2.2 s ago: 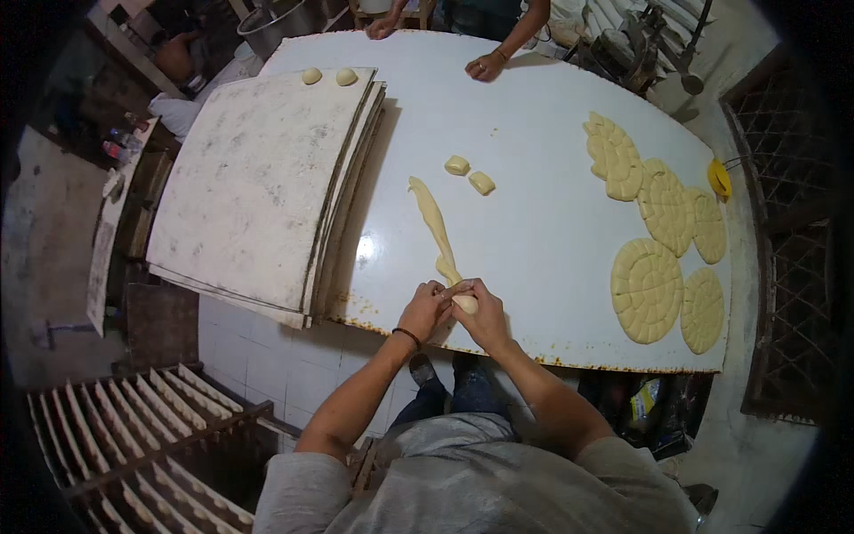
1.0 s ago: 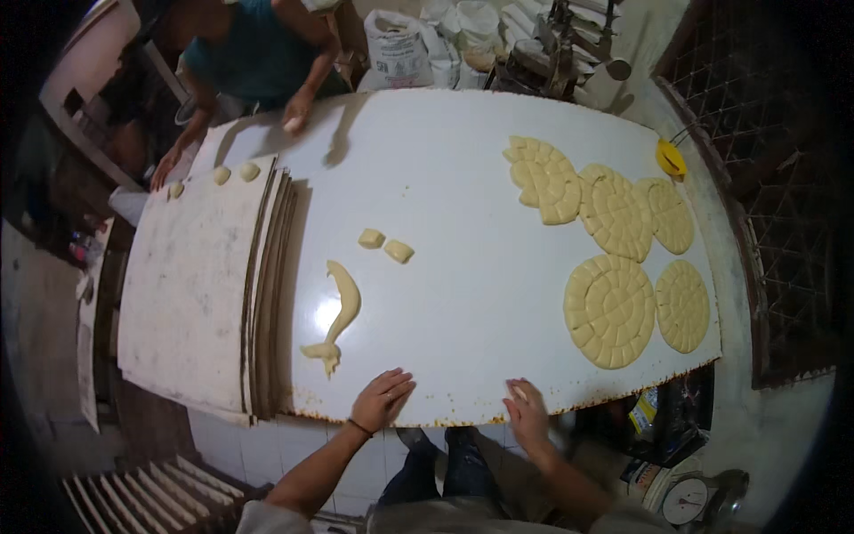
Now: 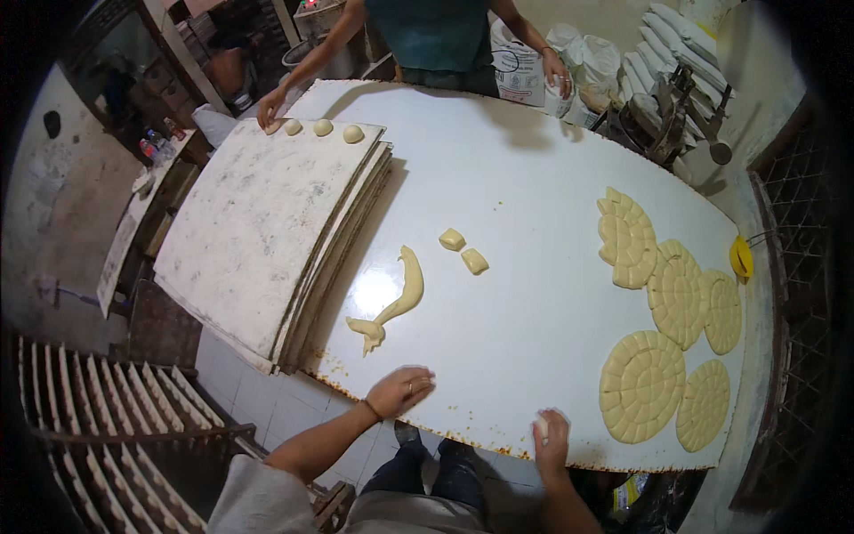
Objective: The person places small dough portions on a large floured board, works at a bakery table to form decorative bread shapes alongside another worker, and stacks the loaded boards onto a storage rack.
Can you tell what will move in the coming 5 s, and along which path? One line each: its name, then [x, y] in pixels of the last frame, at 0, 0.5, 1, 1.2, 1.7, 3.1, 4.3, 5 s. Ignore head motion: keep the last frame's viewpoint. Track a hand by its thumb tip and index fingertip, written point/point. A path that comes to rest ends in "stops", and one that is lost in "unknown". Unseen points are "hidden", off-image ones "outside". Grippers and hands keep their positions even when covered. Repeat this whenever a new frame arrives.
small dough ball: hidden hidden [433, 373] [437, 374] hidden [413, 357] hidden hidden
small dough ball: [543, 429] [542, 421] [542, 414] stops
left hand: [434, 382]/[436, 374] [460, 374]/[460, 367] [432, 393]/[422, 356] [437, 394]/[442, 354] [294, 462]/[294, 462] [398, 341]/[415, 348] [281, 446]/[286, 446] [291, 445]/[296, 441]
right hand: [535, 420]/[540, 409] [529, 398]/[534, 385] [525, 420]/[537, 402] [528, 423]/[540, 392] [471, 368]/[489, 354] [398, 356]/[408, 346] [490, 386]/[505, 377] [484, 370]/[499, 359]

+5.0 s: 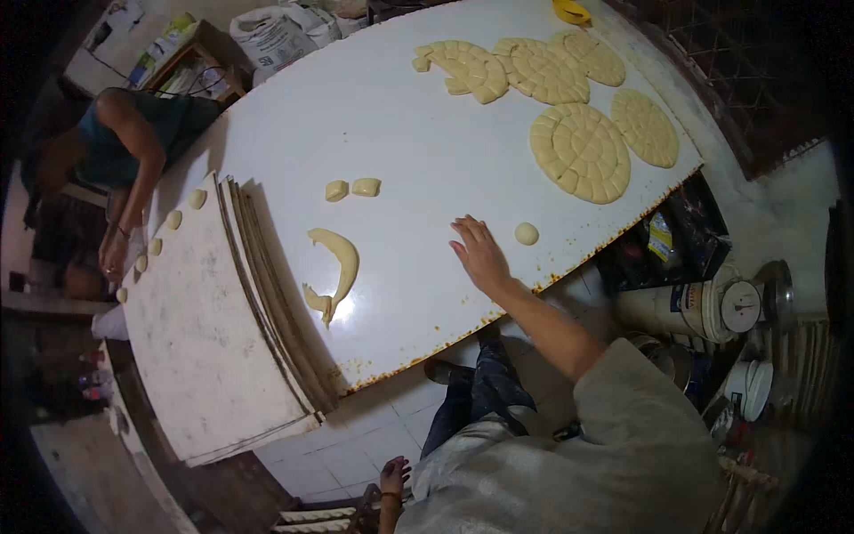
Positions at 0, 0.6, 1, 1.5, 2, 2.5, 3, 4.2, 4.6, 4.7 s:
small dough ball: hidden hidden hidden [487, 251] [239, 405] [240, 421] stops
small dough ball: [527, 234] [527, 234] [527, 234] [530, 229] [351, 328] [268, 400] stops
small dough piece: [336, 190] [336, 190] [336, 190] [336, 190] [336, 190] [336, 190] [425, 273] hidden hidden hidden
small dough piece: [366, 187] [366, 187] [366, 187] [366, 187] [366, 187] [366, 187] [459, 262] [537, 242] hidden hidden
left hand: [401, 464]/[401, 458] [428, 433]/[430, 430] [480, 355]/[476, 349] [482, 269]/[471, 253] [252, 417]/[231, 409] [331, 444]/[319, 436] [428, 275]/[419, 273] [439, 297]/[437, 287] [424, 254]/[417, 248] [444, 270]/[439, 262]
right hand: [449, 255]/[451, 236] [454, 267]/[451, 254] [462, 277]/[456, 267] [530, 240]/[511, 228] [360, 345]/[343, 324] [325, 247]/[308, 217] [454, 274]/[429, 249] [521, 244]/[515, 231] [504, 232]/[500, 217] [508, 250]/[501, 236]

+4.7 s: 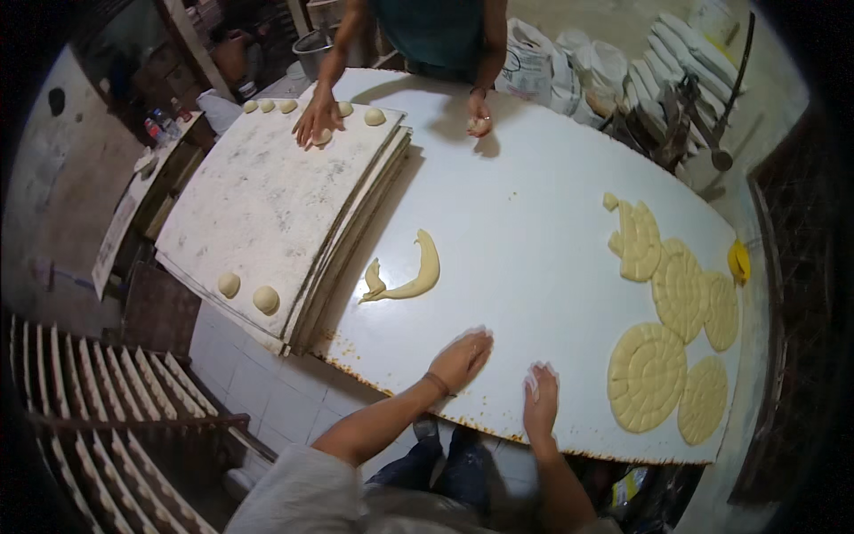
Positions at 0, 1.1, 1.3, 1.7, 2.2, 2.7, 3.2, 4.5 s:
small dough piece: hidden hidden [428, 390] [172, 255] [176, 263] stops
small dough piece: hidden [542, 400] [558, 400] [408, 314] [196, 272] stops
left hand: [473, 361]/[475, 352] [448, 374]/[447, 367] [421, 384]/[420, 373] [185, 263]/[175, 250] [207, 358]/[203, 356] [323, 423]/[338, 437] [394, 419]/[394, 419] [526, 342]/[527, 349]
right hand: [526, 392]/[533, 379] [537, 397]/[541, 385] [551, 392]/[551, 386] [395, 326]/[404, 304] [190, 278]/[189, 248] [562, 364]/[563, 355] [608, 324]/[616, 328] [543, 322]/[511, 325]

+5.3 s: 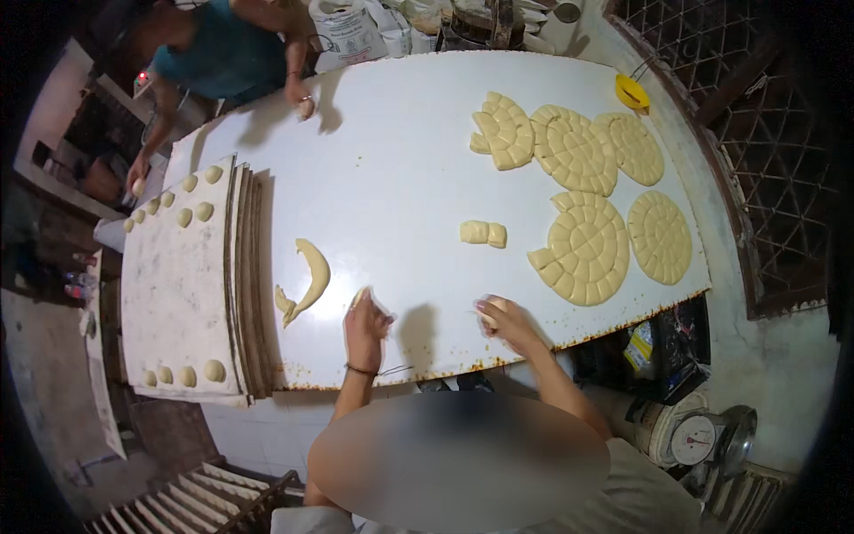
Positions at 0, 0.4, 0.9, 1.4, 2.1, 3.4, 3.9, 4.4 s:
small dough ball: [392, 339] [380, 355] hidden hidden hidden [362, 353] [134, 363] [132, 391]
small dough ball: [492, 308] [508, 322] hidden hidden hidden hidden [263, 330] [108, 416]
left hand: [370, 312]/[378, 311] [395, 342]/[401, 330] [426, 329]/[429, 317] [402, 329]/[402, 322] [400, 310]/[400, 299] [373, 351]/[371, 342] [127, 368]/[121, 370] [261, 470]/[265, 469]
right hand: [472, 315]/[472, 315] [505, 330]/[508, 308] [477, 321]/[477, 306] [509, 317]/[512, 302] [499, 311]/[501, 296] [522, 312]/[523, 304] [286, 320]/[317, 293] [129, 411]/[119, 399]

